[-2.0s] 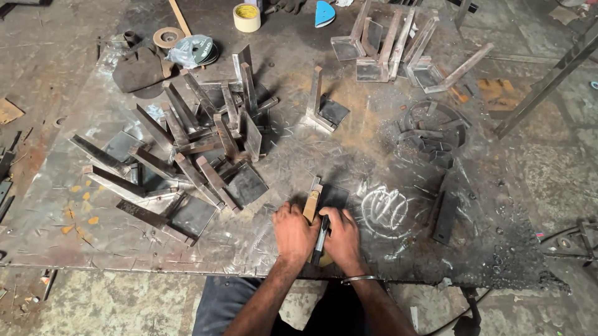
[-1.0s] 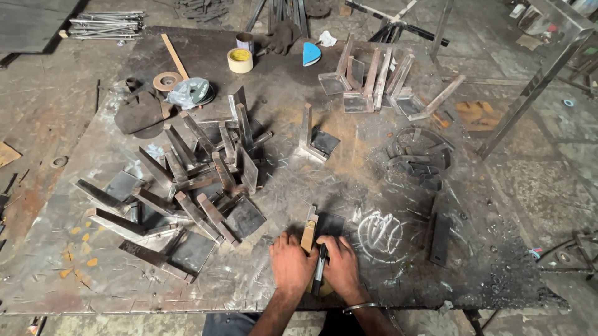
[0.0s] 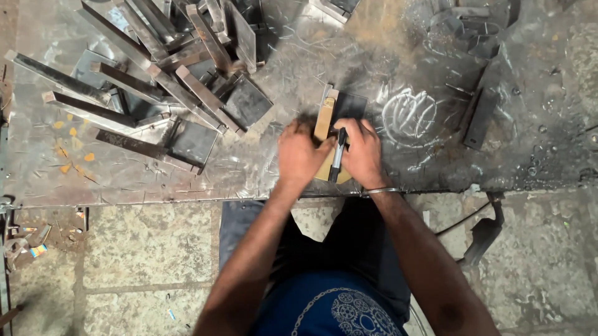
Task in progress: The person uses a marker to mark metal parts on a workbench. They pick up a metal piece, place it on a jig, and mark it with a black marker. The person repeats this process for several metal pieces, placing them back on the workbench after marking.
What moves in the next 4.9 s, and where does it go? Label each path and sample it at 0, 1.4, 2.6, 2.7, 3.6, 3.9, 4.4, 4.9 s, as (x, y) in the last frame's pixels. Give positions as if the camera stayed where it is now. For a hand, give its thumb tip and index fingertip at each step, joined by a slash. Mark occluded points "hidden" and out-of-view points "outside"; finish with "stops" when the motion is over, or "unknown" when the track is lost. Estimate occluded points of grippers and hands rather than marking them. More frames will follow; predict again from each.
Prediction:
black and grey marker: (338, 154) (411, 129) (397, 136) stops
steel bracket with post and square plate: (343, 105) (338, 115) stops
left hand: (330, 140)/(308, 120) (326, 155)/(326, 121) (322, 157)/(323, 122) stops
right hand: (334, 140)/(339, 126) (385, 127)/(377, 121) (364, 143)/(366, 140) stops

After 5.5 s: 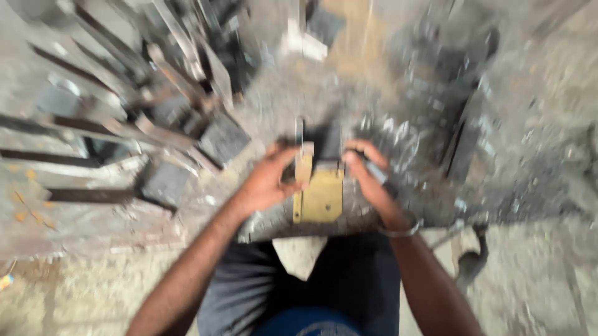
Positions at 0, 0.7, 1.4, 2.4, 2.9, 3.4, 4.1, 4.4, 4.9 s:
black and grey marker: (374, 171) (319, 226) (327, 144) (353, 182) (357, 176) (357, 190) (351, 187) stops
yellow metal jig: (318, 193) (302, 205) (315, 145) (329, 134) (327, 134) (332, 149) (322, 138) (322, 133) (323, 137)
steel bracket with post and square plate: (319, 146) (291, 146) (267, 240) (311, 208) (308, 205) (311, 202) (328, 188) stops
left hand: (305, 186)/(304, 147) (284, 143)/(297, 153) (246, 231)/(245, 230) (298, 209)/(289, 191) (300, 188)/(292, 164) (311, 177)/(301, 126) (325, 174)/(309, 142) (317, 172)/(299, 154) (326, 171)/(301, 152)
right hand: (347, 156)/(347, 146) (310, 205)/(314, 183) (323, 124)/(321, 111) (331, 169)/(340, 150) (337, 162)/(333, 149) (333, 181)/(333, 165) (333, 172)/(338, 153) (332, 171)/(336, 151) (335, 171)/(343, 152)

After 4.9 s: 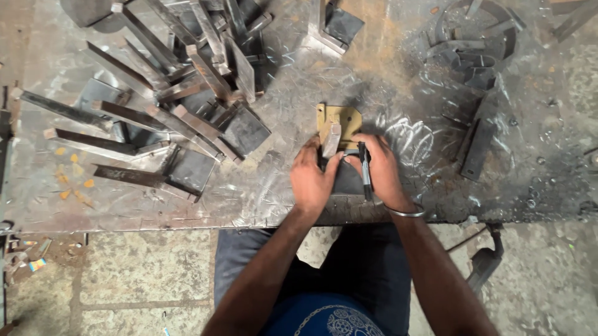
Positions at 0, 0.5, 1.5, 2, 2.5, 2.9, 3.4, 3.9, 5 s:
black and grey marker: (365, 171) (375, 182) (375, 180) (378, 175) (357, 171) (356, 171) (358, 173) (358, 173) (416, 136)
left hand: (341, 155)/(318, 138) (336, 158)/(320, 143) (335, 158)/(320, 144) (332, 158)/(318, 144) (335, 159)/(319, 144) (335, 160)/(318, 145) (339, 163)/(320, 145) (338, 162)/(321, 146) (333, 168)/(329, 133)
right hand: (349, 157)/(358, 138) (362, 161)/(375, 150) (360, 161)/(372, 150) (359, 157)/(372, 142) (343, 159)/(344, 142) (342, 160)/(341, 140) (345, 159)/(344, 141) (343, 160)/(343, 143) (381, 140)/(379, 128)

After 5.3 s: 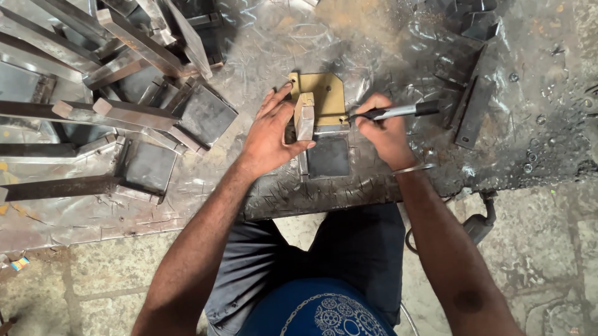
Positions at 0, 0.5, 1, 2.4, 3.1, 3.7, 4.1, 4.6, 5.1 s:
black and grey marker: (394, 112) (387, 117) (387, 118) (388, 115) (366, 126) (347, 141) (347, 144) (339, 146) (338, 146)
steel bracket with post and square plate: (322, 151) (324, 153) (324, 154) (323, 152) (327, 137) (251, 102) outside outside hidden
left hand: (312, 145)/(304, 104) (312, 146)/(304, 103) (311, 147)/(304, 107) (310, 147)/(303, 107) (314, 122)/(285, 95) (200, 96)/(168, 102) outside outside outside
right hand: (360, 121)/(361, 114) (352, 124)/(356, 121) (352, 126)/(355, 123) (356, 128)/(356, 125) (339, 115)/(342, 97) (327, 129)/(331, 106) (326, 127)/(330, 106) (321, 127)/(325, 107) (317, 130)/(326, 108)

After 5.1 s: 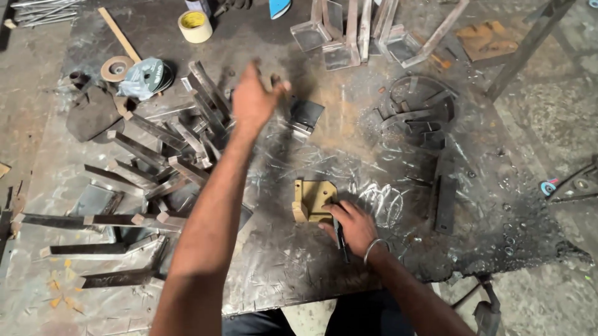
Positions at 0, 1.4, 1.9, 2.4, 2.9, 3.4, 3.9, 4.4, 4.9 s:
black and grey marker: (339, 237) hidden hidden (367, 81) (332, 248) (336, 255) (340, 261) (343, 266) (340, 251)
yellow metal jig: (315, 201) (321, 207) (321, 207) (321, 207) (321, 207) (321, 207) (321, 207) (321, 207) (320, 215)
steel bracket with post and square plate: (342, 53) (348, 59) (352, 93) (354, 99) (312, 250) (311, 255) (311, 260) (311, 264) (314, 258)
right hand: (321, 225)/(326, 207) (364, 0)/(373, 1) (360, 40)/(366, 26) (373, 80)/(377, 72) (305, 238)/(304, 222) unknown

